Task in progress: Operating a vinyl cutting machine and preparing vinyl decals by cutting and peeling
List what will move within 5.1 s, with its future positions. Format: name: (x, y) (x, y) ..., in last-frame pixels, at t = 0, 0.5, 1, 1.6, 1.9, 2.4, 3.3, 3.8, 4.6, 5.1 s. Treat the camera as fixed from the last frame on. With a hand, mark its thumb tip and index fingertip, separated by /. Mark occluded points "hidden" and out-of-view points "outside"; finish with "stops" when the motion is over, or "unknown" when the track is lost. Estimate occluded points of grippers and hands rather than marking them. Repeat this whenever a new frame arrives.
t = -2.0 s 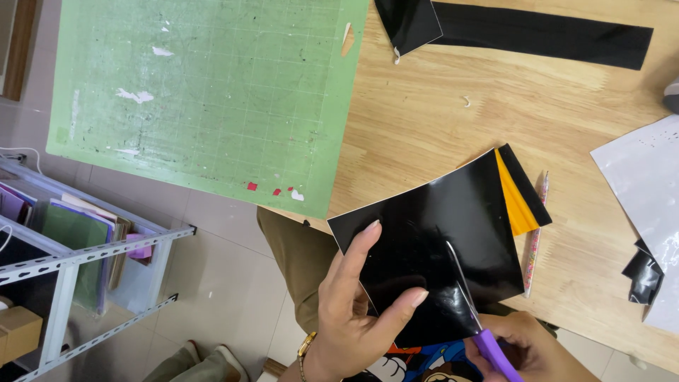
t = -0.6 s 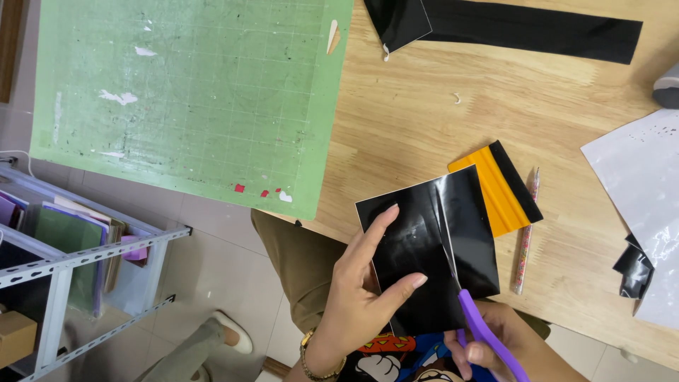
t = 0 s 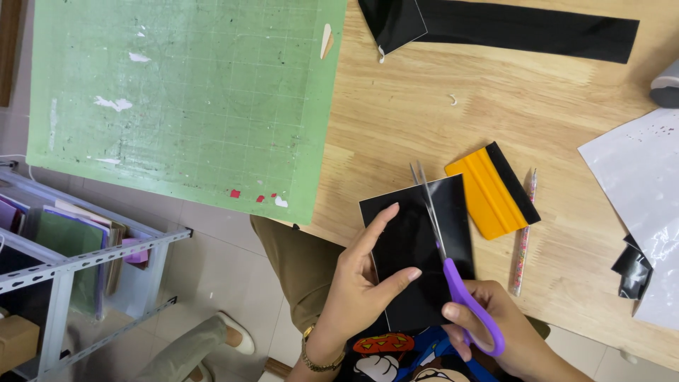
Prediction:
purple-handled scissors: (447, 260) outside (644, 198) stops
glossy black vinyl decal sheet: (408, 255) (370, 243) (351, 251) (375, 218) (378, 209) (369, 219) (358, 211) (338, 221) (386, 209) (386, 209)
narrow black vinyl offcut: hidden (437, 232) (428, 229) outside outside stops
small black vinyl rectangle: (393, 20) (393, 20) (393, 20) (393, 20) (393, 20) (393, 20) (388, 39) (396, 33) stops
orange squeegee with black felt edge: (492, 191) (492, 191) (492, 191) (492, 191) (492, 191) (492, 191) (492, 191) (492, 191) (507, 200) (542, 120)
tiny white crumpled scrap: (381, 55) (381, 55) (381, 55) (381, 55) (381, 55) hidden hidden (413, 192) hidden hidden
left hand: (418, 271)/(395, 207) (366, 250)/(346, 200) (333, 250)/(329, 211) (389, 271)/(343, 218) (386, 256)/(343, 210) (393, 255)/(348, 210) (381, 99)/(395, 51) (387, 265)/(381, 201) (477, 243)/(477, 170) (532, 180)/(525, 101)
right hand: (437, 307)/(456, 336) (662, 253)/(670, 238) (439, 310)/(422, 267) (575, 40)/(548, 24) (454, 166)/(478, 115) (353, 124)/(366, 55) (424, 179)/(412, 140) (433, 244)/(417, 200) (541, 357)/(534, 349) outside

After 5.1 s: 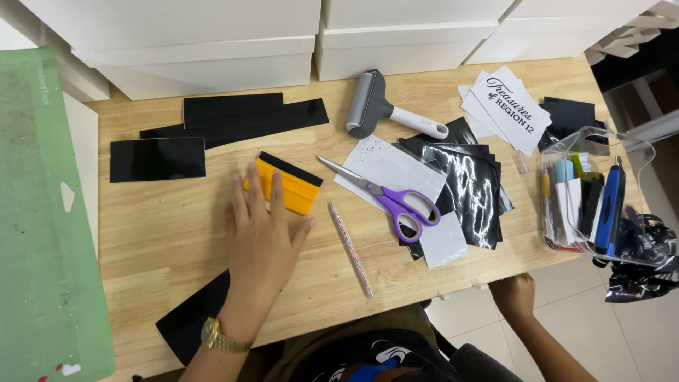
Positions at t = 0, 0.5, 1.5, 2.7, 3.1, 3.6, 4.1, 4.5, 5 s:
glossy black vinyl decal sheet: (202, 316) (202, 316) (202, 316) (202, 316) (202, 316) (202, 316) (212, 310) (241, 309) (241, 309)
white backing paper strip: (443, 241) (442, 241) (430, 270) (274, 345) (287, 340) (313, 215) stops
clear transfer film: hidden hidden hidden (307, 340) outside outside outside outside outside
left hand: (313, 222)/(274, 174) (366, 255)/(314, 201) (364, 289)/(362, 230) (283, 329)/(290, 327) outside outside outside outside outside
right hand: (502, 282)/(502, 289) (426, 267)/(466, 221) (478, 249)/(479, 237) (323, 310)/(324, 307) (339, 287)/(339, 279) (348, 215)/(340, 204) outside/(199, 345) outside outside

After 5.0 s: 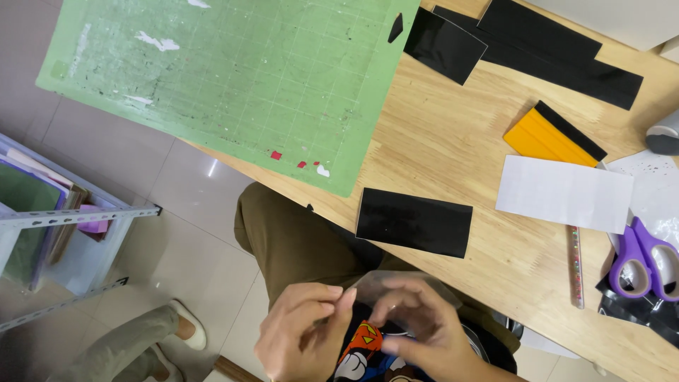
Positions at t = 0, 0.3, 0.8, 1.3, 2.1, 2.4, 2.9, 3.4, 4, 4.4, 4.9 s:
glossy black vinyl decal sheet: (414, 222) (414, 222) (414, 222) (414, 222) (421, 220) (420, 220) (422, 220) (428, 210) (397, 253) (390, 275) (388, 291)
orange squeegee with black felt edge: (553, 138) (553, 138) (553, 138) (553, 138) (553, 138) (553, 138) (553, 138) (560, 118) (614, 229) (543, 261) (540, 269)
clear transfer film: (401, 302) (400, 272) (425, 221) (418, 218) (420, 218) (419, 219) (423, 220) (429, 211) (398, 250) (392, 273) (390, 289)
left hand: (351, 287)/(329, 309) (351, 275)/(334, 275) (382, 219)/(368, 209) (380, 213)/(368, 208) (391, 214)/(375, 198) (391, 213)/(365, 187) (398, 256)/(385, 222) (421, 280)/(406, 238) (357, 279)/(370, 277) (303, 320)/(326, 299) (295, 345)/(318, 313)
right hand: (386, 339)/(384, 283) (441, 280)/(436, 284) (463, 236)/(468, 249) (451, 225)/(457, 240) (449, 222)/(458, 237) (449, 223)/(488, 221) (525, 187)/(561, 165) (552, 132)/(575, 95) (587, 233)/(640, 215) (531, 266)/(564, 242) (525, 274)/(559, 248)

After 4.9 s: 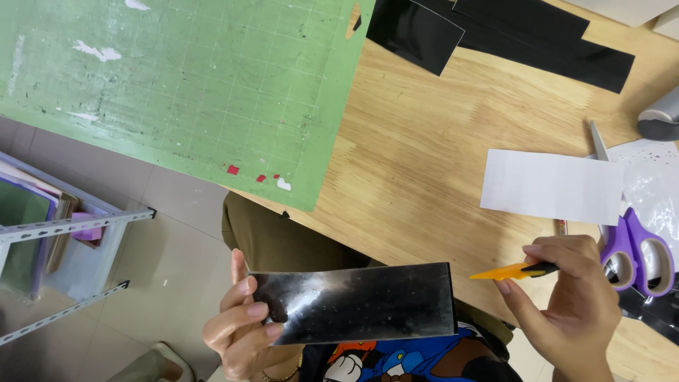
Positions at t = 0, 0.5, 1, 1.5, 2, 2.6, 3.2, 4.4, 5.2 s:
glossy black vinyl decal sheet: (355, 303) (357, 304) (400, 203) (408, 191) (414, 187) (414, 185) (415, 185) (413, 191) (416, 192)
orange squeegee with black felt edge: (515, 272) (506, 350) (492, 287) (431, 222) (388, 231) (382, 227) (388, 221) (428, 243) (514, 144)
white backing paper strip: (552, 187) (552, 187) (552, 187) (552, 187) (552, 187) (552, 187) (552, 187) (552, 187) (531, 168)
clear transfer film: (355, 303) (357, 304) (399, 204) (406, 191) hidden hidden hidden hidden hidden
left hand: (252, 371)/(280, 333) (250, 368)/(282, 335) (380, 245)/(381, 239) (412, 282)/(401, 259) (415, 274)/(402, 257) (416, 276)/(404, 258) (414, 278)/(405, 257) (407, 279)/(411, 263) (400, 275)/(413, 260)
right hand: (500, 276)/(533, 249) (501, 310)/(469, 297) (474, 278)/(474, 250) (427, 222)/(437, 200) (386, 230)/(381, 193) (380, 228)/(373, 196) (387, 224)/(383, 194) (422, 249)/(421, 215) (493, 138)/(527, 112)

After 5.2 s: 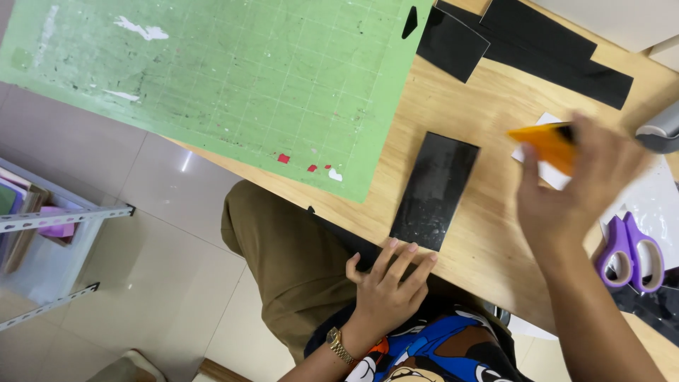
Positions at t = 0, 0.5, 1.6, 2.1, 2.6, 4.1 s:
orange squeegee with black felt edge: (548, 145) (457, 168) (419, 200) (409, 207) (404, 204) (532, 146)
white backing paper strip: (554, 170) (594, 159) stops
right hand: (524, 140)/(564, 116) (447, 177)/(459, 139) (413, 203)/(415, 167) (407, 202)/(409, 171) (401, 202)/(402, 171) (517, 156)/(537, 114)

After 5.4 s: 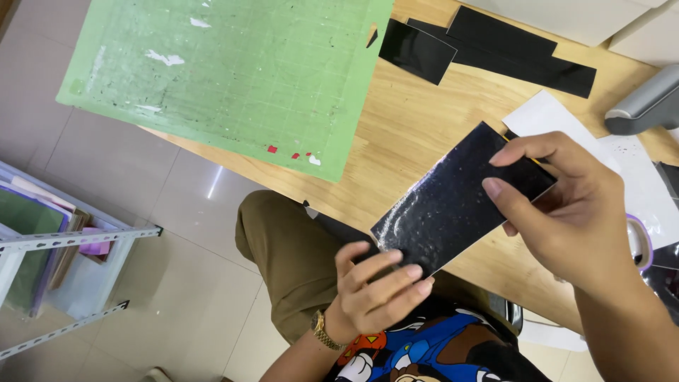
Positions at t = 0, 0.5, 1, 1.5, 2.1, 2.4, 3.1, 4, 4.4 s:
glossy black vinyl decal sheet: (463, 199) (423, 243) (408, 231) (437, 221) (438, 230) (440, 226) (419, 231) (426, 235) (430, 235)
left hand: (429, 279)/(426, 281) (415, 280)/(401, 273) (442, 274)/(439, 276) (422, 268)/(420, 272) (396, 256)/(409, 252) (445, 280)/(432, 261) (410, 258)/(414, 252) (413, 259)/(408, 262) (410, 259)/(403, 264)
right hand: (491, 178)/(502, 163) (441, 285)/(462, 253) (446, 285)/(439, 266) (494, 250)/(487, 249) (488, 254)/(483, 248) (478, 254)/(475, 249) (437, 265)/(439, 251) (445, 265)/(443, 257) (448, 260)/(445, 253)

